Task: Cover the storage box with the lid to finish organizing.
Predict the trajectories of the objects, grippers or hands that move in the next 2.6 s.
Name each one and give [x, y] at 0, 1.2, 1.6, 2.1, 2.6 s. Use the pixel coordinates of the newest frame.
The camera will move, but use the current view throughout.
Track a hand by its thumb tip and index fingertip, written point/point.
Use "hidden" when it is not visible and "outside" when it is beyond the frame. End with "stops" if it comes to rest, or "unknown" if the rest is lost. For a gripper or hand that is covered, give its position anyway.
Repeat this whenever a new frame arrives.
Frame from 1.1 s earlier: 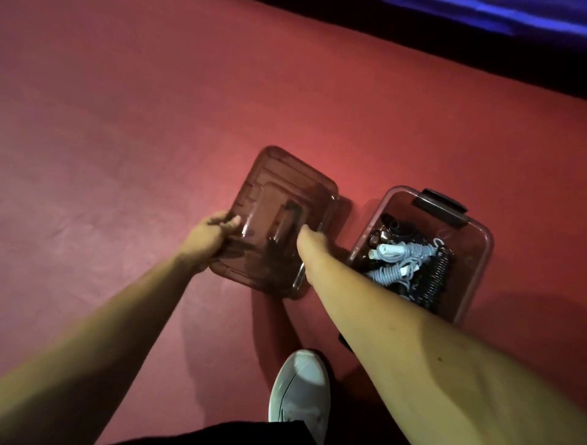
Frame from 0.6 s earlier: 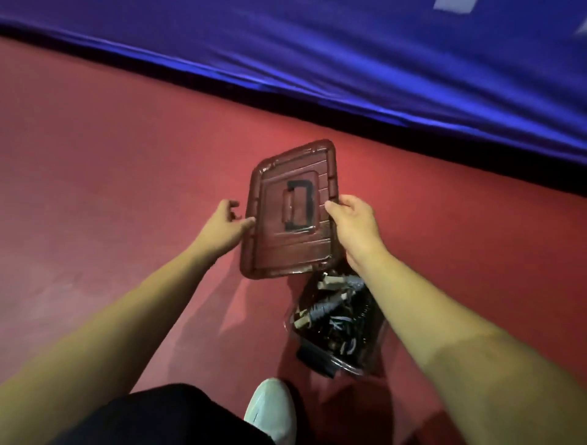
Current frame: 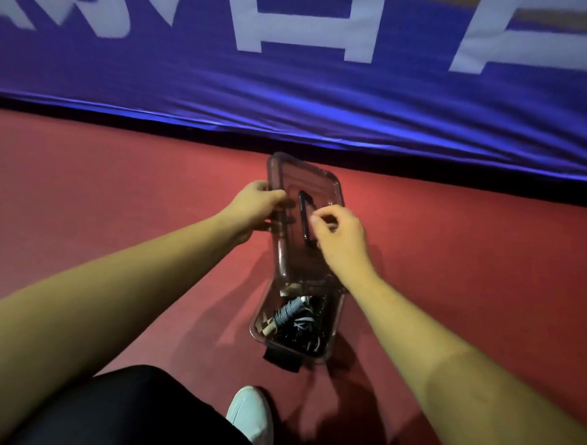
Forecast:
translucent brown plastic lid: [307, 223] [301, 300] [318, 289] [318, 289] [325, 273]
translucent storage box with black latches: [301, 303] [301, 305] [318, 293] [318, 292] [325, 276]
left hand: [285, 200]/[291, 196] [278, 274]/[279, 263] [301, 270]/[309, 250] [287, 260]/[273, 258] [283, 268]/[281, 260]
right hand: [313, 217]/[312, 214] [331, 299]/[341, 304] [338, 263]/[362, 259] [351, 274]/[375, 271] [363, 277]/[372, 286]

